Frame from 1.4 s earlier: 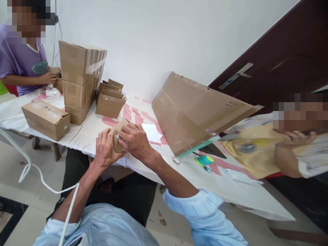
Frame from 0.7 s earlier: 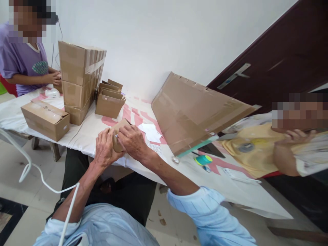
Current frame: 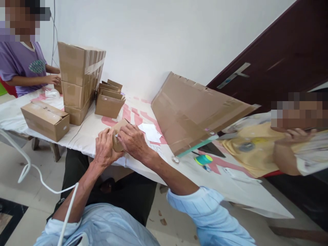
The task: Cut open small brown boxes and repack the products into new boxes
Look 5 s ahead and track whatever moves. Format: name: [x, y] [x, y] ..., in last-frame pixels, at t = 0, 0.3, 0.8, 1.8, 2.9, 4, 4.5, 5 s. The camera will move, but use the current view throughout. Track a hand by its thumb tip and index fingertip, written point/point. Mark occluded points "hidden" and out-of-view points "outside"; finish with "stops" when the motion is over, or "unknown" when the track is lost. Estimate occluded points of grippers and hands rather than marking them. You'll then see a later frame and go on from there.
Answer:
small brown cardboard box: [119, 135] [119, 134] [118, 134] [122, 136] [105, 133] stops
small white sticker: [117, 136] [117, 136] [116, 136] [129, 126] [177, 154] [162, 153] stops
left hand: [125, 150]/[114, 129] [123, 149]/[115, 129] [124, 150]/[114, 129] [118, 149]/[111, 127] [98, 143]/[92, 124] [102, 145]/[95, 125] stops
right hand: [119, 134]/[118, 138] [118, 136]/[118, 137] [118, 135]/[118, 138] [130, 126]/[131, 131] [176, 155]/[174, 157] [164, 154]/[161, 156] [163, 157]/[159, 158] [163, 158]/[160, 155]

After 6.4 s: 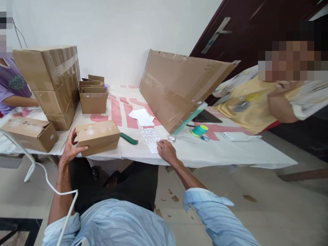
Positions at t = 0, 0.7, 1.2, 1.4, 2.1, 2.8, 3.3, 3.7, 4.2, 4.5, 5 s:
small brown cardboard box: [98, 138] [99, 139] [101, 142] stops
green utility knife: [129, 139] [129, 139] [129, 140] [129, 140] [129, 141] [123, 125] [119, 123] [118, 123] [106, 127] [109, 121] [104, 127]
left hand: [88, 147]/[76, 127] [89, 150]/[77, 129] [88, 151]/[79, 135] [88, 152]/[79, 136] [89, 154]/[81, 139] [86, 142]/[82, 139] [84, 144]/[82, 139] [80, 139]/[80, 137] [82, 144]/[81, 139] [82, 142]/[81, 140] [85, 143]/[86, 140]
right hand: [159, 146]/[155, 146] [150, 139]/[147, 136] [122, 137]/[117, 133] [121, 138]/[117, 132] [127, 136]/[126, 134] [125, 132]/[123, 135] [122, 131]/[120, 130] [122, 130]/[120, 129] [110, 128]/[113, 131] [114, 124]/[117, 130] [108, 128]/[112, 132]

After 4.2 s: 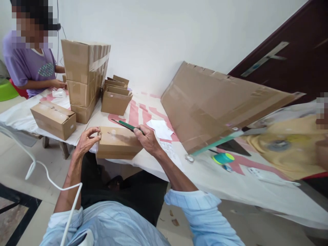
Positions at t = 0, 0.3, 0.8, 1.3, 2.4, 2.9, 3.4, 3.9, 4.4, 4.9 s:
green utility knife: [128, 126] [132, 121] [126, 126] [128, 124] [120, 127] [128, 126] [164, 124] [145, 147] hidden hidden
left hand: [100, 137]/[100, 132] [100, 136]/[99, 134] [103, 137]/[104, 135] [103, 135]/[106, 135] [103, 138]/[106, 132] [104, 135]/[106, 133] [104, 135]/[107, 129] [105, 133]/[107, 125] [105, 135]/[108, 126] [104, 135]/[109, 131]
right hand: [134, 129]/[134, 133] [138, 126]/[138, 132] [131, 129]/[132, 133] [133, 127]/[134, 133] [125, 126]/[126, 132] [132, 126]/[131, 129] [170, 125]/[170, 129] [148, 139]/[146, 140] [137, 126]/[137, 116] [137, 130]/[130, 129]

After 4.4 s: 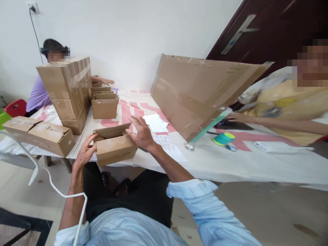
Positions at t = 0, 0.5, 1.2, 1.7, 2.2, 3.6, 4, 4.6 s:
pack of wet wipes: hidden hidden [114, 147] [114, 147] [114, 147] hidden hidden [125, 126]
left hand: [98, 144]/[100, 135] [97, 145]/[102, 139] [104, 157]/[99, 134] [109, 165]/[99, 136] [106, 163]/[94, 134] [108, 164]/[96, 135] [107, 164]/[95, 135] [108, 156]/[98, 130]
right hand: [127, 129]/[125, 120] [128, 133]/[122, 133] [127, 159]/[126, 160] [127, 141]/[127, 136] [137, 134]/[137, 134] unknown

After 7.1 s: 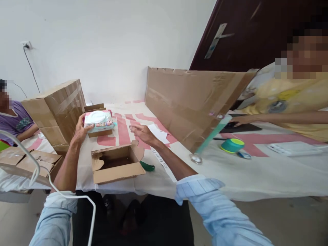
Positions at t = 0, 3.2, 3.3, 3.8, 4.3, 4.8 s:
small brown cardboard box: [118, 165] hidden [95, 130] stops
small brown cardboard box: [40, 167] [40, 167] [40, 167] [74, 171] [111, 169] [119, 167]
left hand: [95, 125]/[88, 114] [37, 177]/[35, 168] [39, 180]/[39, 168] [63, 179]/[60, 166] [96, 186]/[87, 159] [109, 190]/[96, 161]

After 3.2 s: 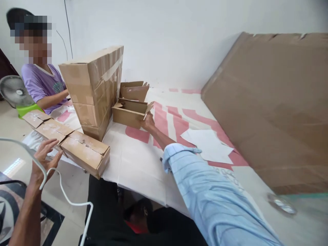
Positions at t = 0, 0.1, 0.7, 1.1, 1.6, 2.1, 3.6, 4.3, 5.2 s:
small brown cardboard box: [85, 153] [85, 153] [98, 156] [140, 169] [152, 173] [158, 182] [149, 184] [148, 173] [146, 168]
small white sticker: hidden hidden hidden hidden [127, 162] [137, 169] hidden [259, 171] [222, 187]
left hand: [62, 151]/[61, 141] [63, 153]/[64, 142] [86, 159]/[84, 145] [119, 179]/[113, 145] [135, 191]/[126, 154] [147, 196]/[135, 157] [157, 198]/[145, 161] [133, 182]/[123, 151] [128, 177]/[120, 147]

